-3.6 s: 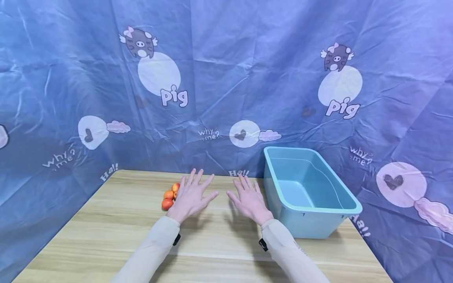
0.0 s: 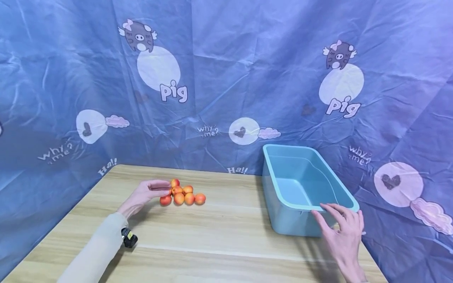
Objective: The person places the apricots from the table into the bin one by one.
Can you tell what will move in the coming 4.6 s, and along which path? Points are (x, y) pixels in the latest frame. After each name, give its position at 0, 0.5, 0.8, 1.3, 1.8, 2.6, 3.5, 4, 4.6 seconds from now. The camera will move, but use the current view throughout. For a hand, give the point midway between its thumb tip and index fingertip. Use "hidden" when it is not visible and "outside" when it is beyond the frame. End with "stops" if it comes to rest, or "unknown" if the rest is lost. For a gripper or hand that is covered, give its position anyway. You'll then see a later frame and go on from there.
red-orange apricot: (166, 200) (166, 200) (166, 200) (165, 200) (165, 203) (164, 203) (173, 188) (183, 185) (198, 178)
left hand: (171, 190) (165, 194) (164, 196) (169, 198) (169, 202) (167, 204) (178, 190) (188, 186) (204, 179)

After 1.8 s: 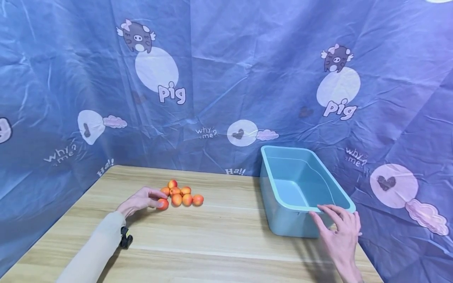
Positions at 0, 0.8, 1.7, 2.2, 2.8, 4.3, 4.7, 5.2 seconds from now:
red-orange apricot: (163, 204) (162, 204) (171, 190) (181, 186) (197, 179) (234, 178) (245, 174) (262, 172)
left hand: (167, 204) (165, 205) (176, 191) (186, 187) (202, 180) (239, 178) (251, 174) (268, 171)

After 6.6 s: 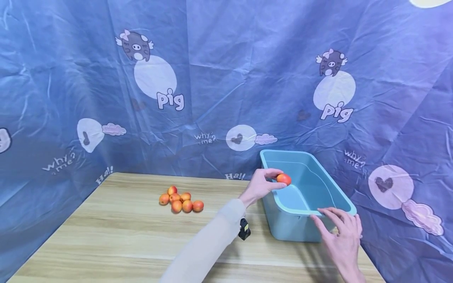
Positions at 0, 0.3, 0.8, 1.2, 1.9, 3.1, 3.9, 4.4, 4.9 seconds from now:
left hand: (292, 181) (292, 181) (292, 181) (294, 180) (298, 181) (269, 177) (230, 188) (209, 195) (192, 196)

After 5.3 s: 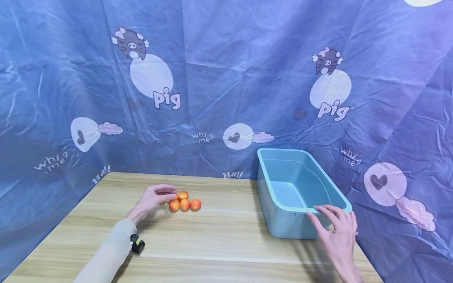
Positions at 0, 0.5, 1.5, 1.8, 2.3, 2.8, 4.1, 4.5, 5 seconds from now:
orange apricot: (161, 198) (161, 198) (162, 198) (161, 199) (160, 197) (158, 194) (175, 186) (184, 182) (198, 180)
left hand: (177, 194) (164, 192) (165, 198) (165, 200) (164, 199) (161, 195) (181, 187) (189, 184) (204, 181)

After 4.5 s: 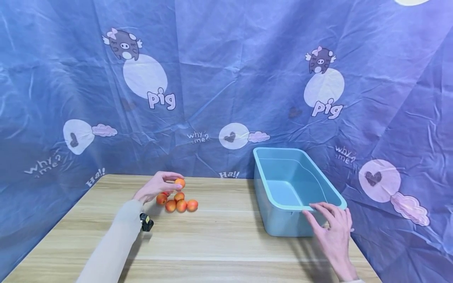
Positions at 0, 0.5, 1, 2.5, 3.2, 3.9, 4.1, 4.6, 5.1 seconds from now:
orange apricot: (180, 183) (195, 181) (207, 179) (250, 175) (267, 175) (276, 179) (277, 180) hidden hidden
left hand: (185, 185) (200, 182) (212, 179) (257, 176) (275, 177) (284, 181) stops

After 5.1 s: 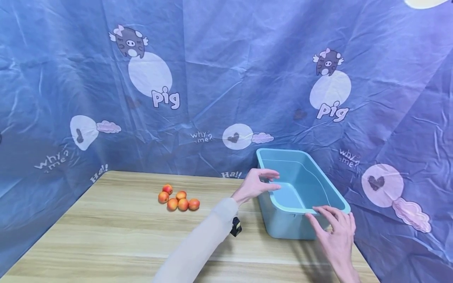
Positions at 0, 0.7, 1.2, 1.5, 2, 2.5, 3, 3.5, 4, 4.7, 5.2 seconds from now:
left hand: (286, 182) (257, 182) (237, 190) (222, 194) (198, 192) (181, 191) (168, 190) (170, 196) (168, 203) (167, 208) (164, 199)

